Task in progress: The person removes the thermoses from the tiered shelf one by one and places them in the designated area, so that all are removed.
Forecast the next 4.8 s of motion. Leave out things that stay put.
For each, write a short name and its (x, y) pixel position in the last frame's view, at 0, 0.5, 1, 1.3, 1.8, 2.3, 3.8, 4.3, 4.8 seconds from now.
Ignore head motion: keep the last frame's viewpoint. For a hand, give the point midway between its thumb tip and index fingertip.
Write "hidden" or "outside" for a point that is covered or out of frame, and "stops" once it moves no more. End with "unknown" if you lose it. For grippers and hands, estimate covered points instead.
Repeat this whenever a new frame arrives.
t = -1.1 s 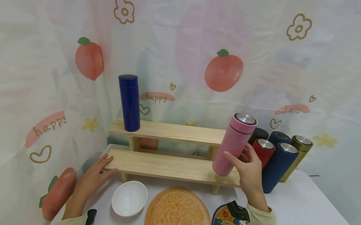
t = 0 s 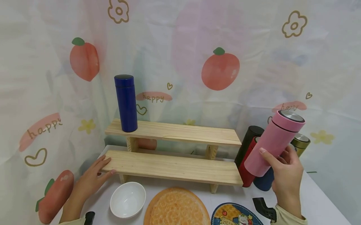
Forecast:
pink thermos: (274, 143) (291, 146) (311, 152) (322, 157) (320, 163) (311, 165) (298, 169) stops
right hand: (276, 141) (292, 145) (311, 150) (320, 156) (319, 159) (310, 163) (300, 167) (301, 167) (315, 161)

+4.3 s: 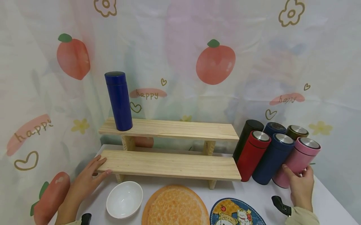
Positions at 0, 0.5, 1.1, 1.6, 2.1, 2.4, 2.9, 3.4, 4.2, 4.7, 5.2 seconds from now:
right hand: (299, 160) (314, 154) (320, 145) (297, 135) (263, 133) (249, 135) (223, 141) (198, 143) (160, 130) (142, 118) (133, 108)

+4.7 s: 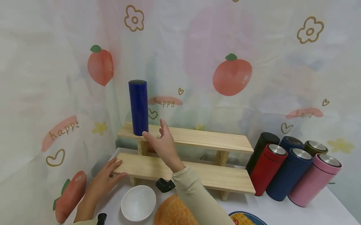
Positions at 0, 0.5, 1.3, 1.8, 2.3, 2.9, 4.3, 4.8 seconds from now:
glossy royal blue thermos: (139, 108) (139, 108) (139, 107) (139, 108) (143, 112) (151, 122) (191, 149) (213, 156)
right hand: (160, 124) (151, 114) (148, 102) (147, 104) (150, 107) (158, 117) (199, 145) (222, 152)

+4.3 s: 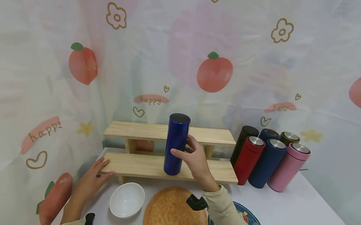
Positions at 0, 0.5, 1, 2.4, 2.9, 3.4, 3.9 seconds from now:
glossy royal blue thermos: (177, 144) (198, 150) (218, 153) (249, 160) (260, 165) (261, 171) (259, 174)
right hand: (184, 140) (206, 146) (226, 149) (257, 157) (268, 161) (269, 166) (267, 170)

